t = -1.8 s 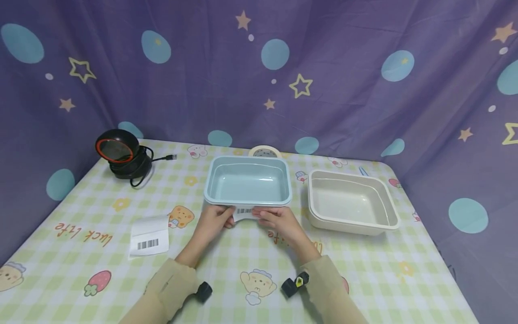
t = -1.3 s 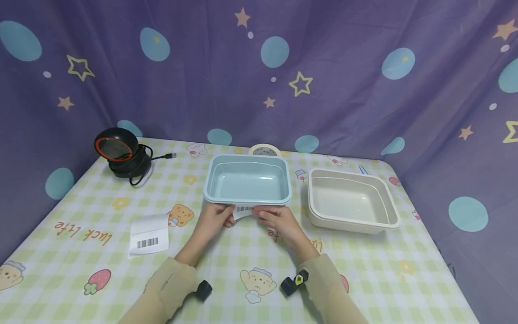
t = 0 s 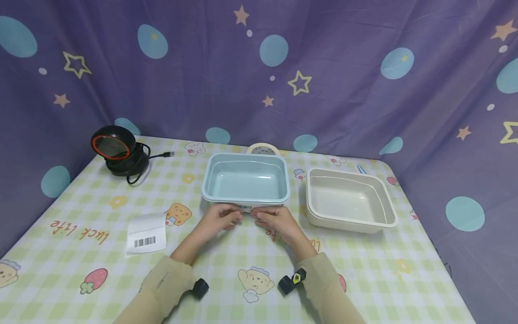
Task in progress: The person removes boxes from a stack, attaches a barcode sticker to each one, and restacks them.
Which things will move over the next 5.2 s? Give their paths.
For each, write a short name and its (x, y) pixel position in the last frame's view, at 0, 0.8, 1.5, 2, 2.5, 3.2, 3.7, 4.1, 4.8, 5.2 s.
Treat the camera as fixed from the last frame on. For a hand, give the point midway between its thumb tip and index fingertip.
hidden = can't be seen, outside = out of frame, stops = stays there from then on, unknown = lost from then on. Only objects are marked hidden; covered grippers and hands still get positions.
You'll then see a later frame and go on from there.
left hand: (235, 212) (226, 208) (233, 210) (227, 208) (220, 206) (221, 207) (221, 206) (205, 207) (147, 212) (122, 218)
right hand: (249, 213) (250, 212) (247, 209) (250, 209) (252, 208) (261, 208) (244, 221) stops

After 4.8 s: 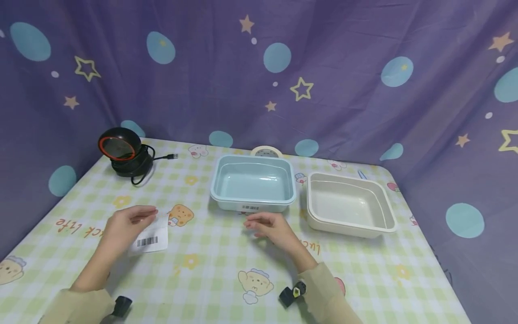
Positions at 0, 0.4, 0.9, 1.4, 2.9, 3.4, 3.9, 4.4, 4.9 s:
white barcode sticker: (148, 241) (148, 241) (154, 244) (168, 239) (249, 213) (249, 207) (254, 203) stops
white sticker backing sheet: (153, 231) (153, 231) (156, 235) (170, 228) (248, 202) (249, 197) (250, 194) (246, 192) (244, 187)
left hand: (150, 212) (126, 217) (133, 230) (152, 222) (227, 200) (229, 196) (229, 196) (225, 196) (223, 195)

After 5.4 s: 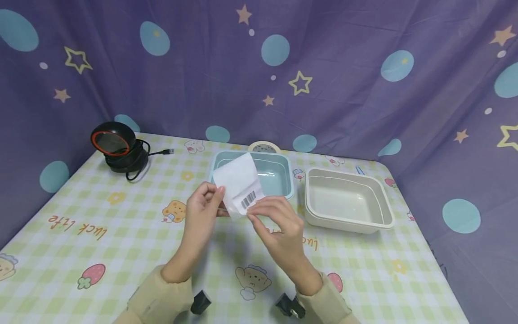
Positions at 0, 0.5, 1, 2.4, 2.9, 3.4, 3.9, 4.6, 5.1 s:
white barcode sticker: (248, 199) (253, 202) (253, 201) (251, 202) (251, 201) (254, 200) (268, 198) (291, 197) (307, 201)
white sticker backing sheet: (239, 182) (224, 191) (184, 208) (152, 237) (157, 234) stops
left hand: (217, 191) (200, 187) (163, 201) (129, 234) (136, 226) (196, 202) (254, 194) (276, 191) (290, 194)
right hand: (244, 213) (246, 213) (245, 212) (243, 213) (244, 213) (248, 211) (260, 208) (282, 211) (320, 197)

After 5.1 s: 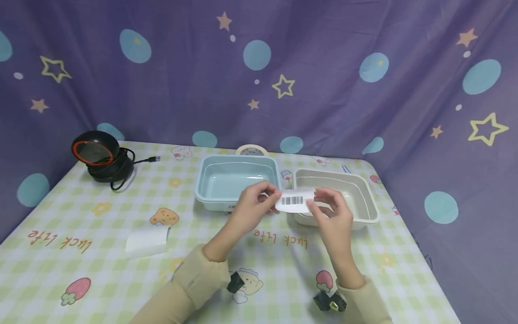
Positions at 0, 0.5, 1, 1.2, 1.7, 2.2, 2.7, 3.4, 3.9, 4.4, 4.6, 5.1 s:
white barcode sticker: (294, 201) (304, 208) (312, 219) (318, 225) (328, 236) (331, 232) (332, 230) stops
left hand: (276, 195) (287, 207) (297, 217) (302, 225) (312, 236) (314, 232) (313, 230) stops
right hand: (306, 196) (316, 206) (324, 218) (328, 225) (335, 233) (338, 230) (341, 228) (342, 223) (341, 224) (340, 224) stops

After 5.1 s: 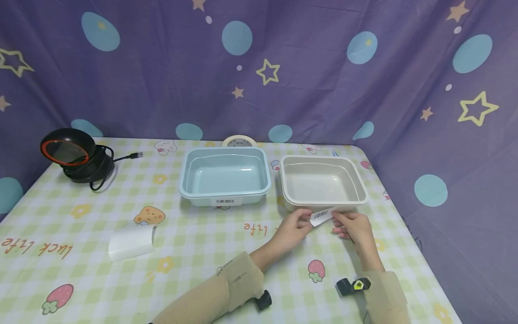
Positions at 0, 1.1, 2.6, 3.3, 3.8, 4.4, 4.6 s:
white barcode sticker: (321, 216) (320, 213) (313, 210) stops
right hand: (327, 215) (324, 213) (318, 207) (312, 208) (309, 208) (313, 208) (317, 208)

